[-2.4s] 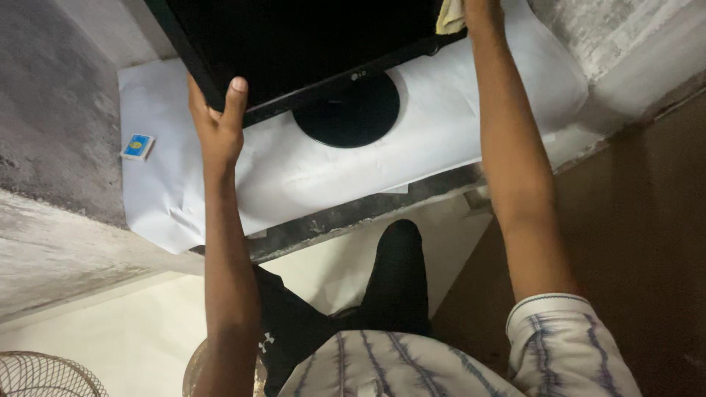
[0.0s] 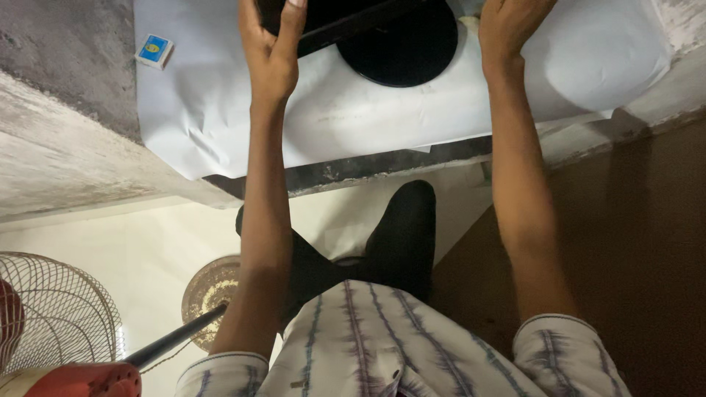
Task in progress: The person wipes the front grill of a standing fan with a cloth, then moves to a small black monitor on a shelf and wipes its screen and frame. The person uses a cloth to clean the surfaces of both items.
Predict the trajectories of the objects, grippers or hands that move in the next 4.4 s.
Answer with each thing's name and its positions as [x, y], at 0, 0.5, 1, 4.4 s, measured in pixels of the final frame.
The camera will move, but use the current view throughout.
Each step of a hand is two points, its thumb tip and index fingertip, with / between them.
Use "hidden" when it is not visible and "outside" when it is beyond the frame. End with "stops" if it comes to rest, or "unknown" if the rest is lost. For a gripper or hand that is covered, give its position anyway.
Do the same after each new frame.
left hand: outside outside/[284, 0] outside [263, 7]/outside

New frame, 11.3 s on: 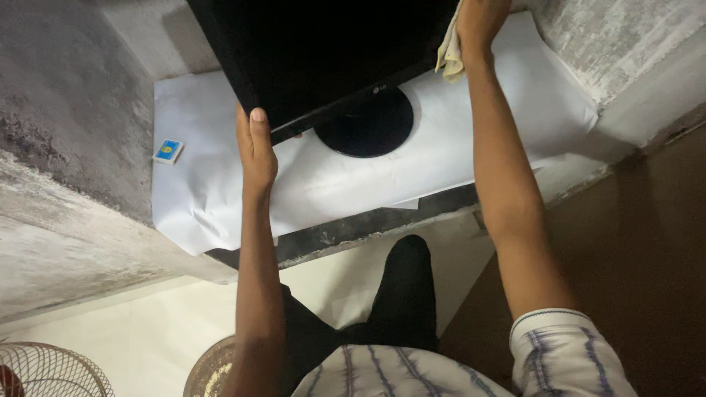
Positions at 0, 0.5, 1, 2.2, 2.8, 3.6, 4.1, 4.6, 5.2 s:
pale yellow cloth: hidden [441, 58] [442, 30] [377, 102] [350, 119] [340, 115] [360, 111] [353, 110] [347, 109]
left hand: [255, 110]/[256, 83] [250, 109]/[256, 82] [255, 106]/[264, 83] [272, 117]/[267, 96] [343, 142]/[333, 128] [343, 134]/[317, 114] [332, 108]/[323, 100] unknown

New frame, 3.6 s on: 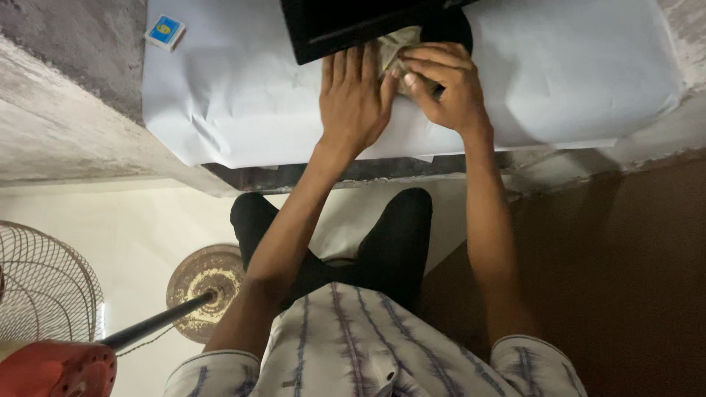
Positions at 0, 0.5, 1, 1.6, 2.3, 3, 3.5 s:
pale yellow cloth: [395, 50] [412, 48] [404, 46] [396, 43] [411, 81] [438, 82] [447, 67]
left hand: [392, 75]/[367, 41] [381, 37]/[372, 24] unknown
right hand: [409, 78]/[405, 63] [440, 47]/[441, 33] [443, 46]/[445, 32] [458, 27]/[455, 17] [492, 18]/[462, 25] [505, 25]/[466, 19] [495, 31]/[469, 17]

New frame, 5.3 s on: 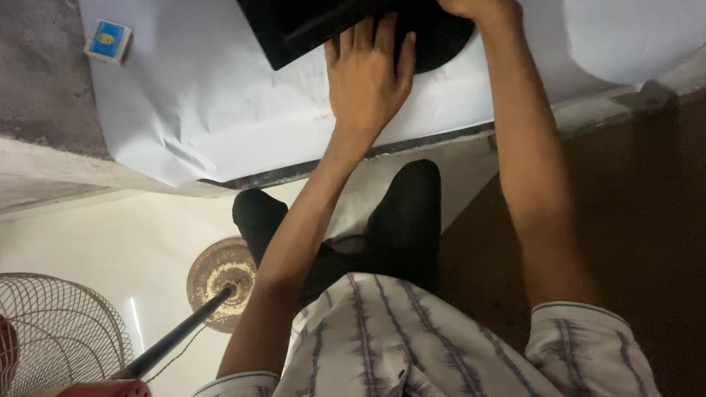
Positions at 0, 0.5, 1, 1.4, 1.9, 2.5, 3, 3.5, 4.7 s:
pale yellow cloth: hidden hidden hidden outside outside [442, 14] [441, 8] [436, 14] [423, 1]
left hand: [408, 38]/[390, 14] [412, 31]/[395, 11] [409, 33]/[392, 11] [402, 33]/[386, 11] [376, 22]/[367, 7] [387, 19]/[374, 4] [404, 14]/outside [401, 10]/[388, 13] [380, 4]/outside

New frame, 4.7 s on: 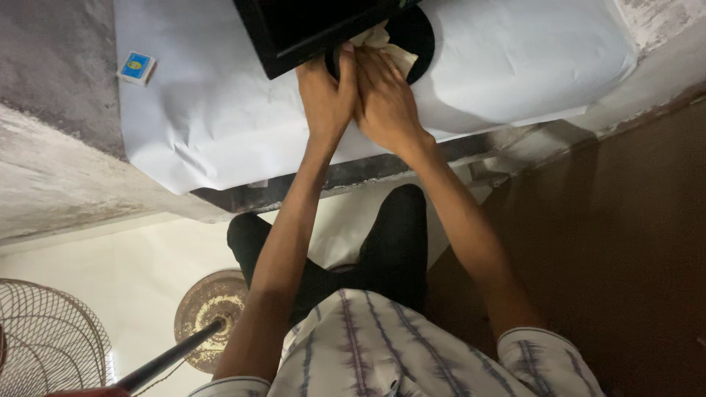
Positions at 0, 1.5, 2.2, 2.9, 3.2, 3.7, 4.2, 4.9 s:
pale yellow cloth: [384, 46] [377, 49] [367, 43] [364, 43] [366, 48] [369, 56] [378, 70] [400, 64]
left hand: [347, 49]/[339, 41] [344, 53]/[329, 43] [341, 59]/[322, 46] [337, 60]/[316, 46] [335, 61]/[315, 45] [339, 59]/[319, 45] [340, 61]/[323, 47] [351, 60]/[335, 50]
right hand: [348, 88]/[351, 51] [318, 83]/[334, 37] [326, 68]/[334, 69] [328, 72]/[335, 67] [322, 87]/[329, 57] [327, 96]/[326, 52] [349, 104]/[349, 69] [384, 92]/[393, 65]

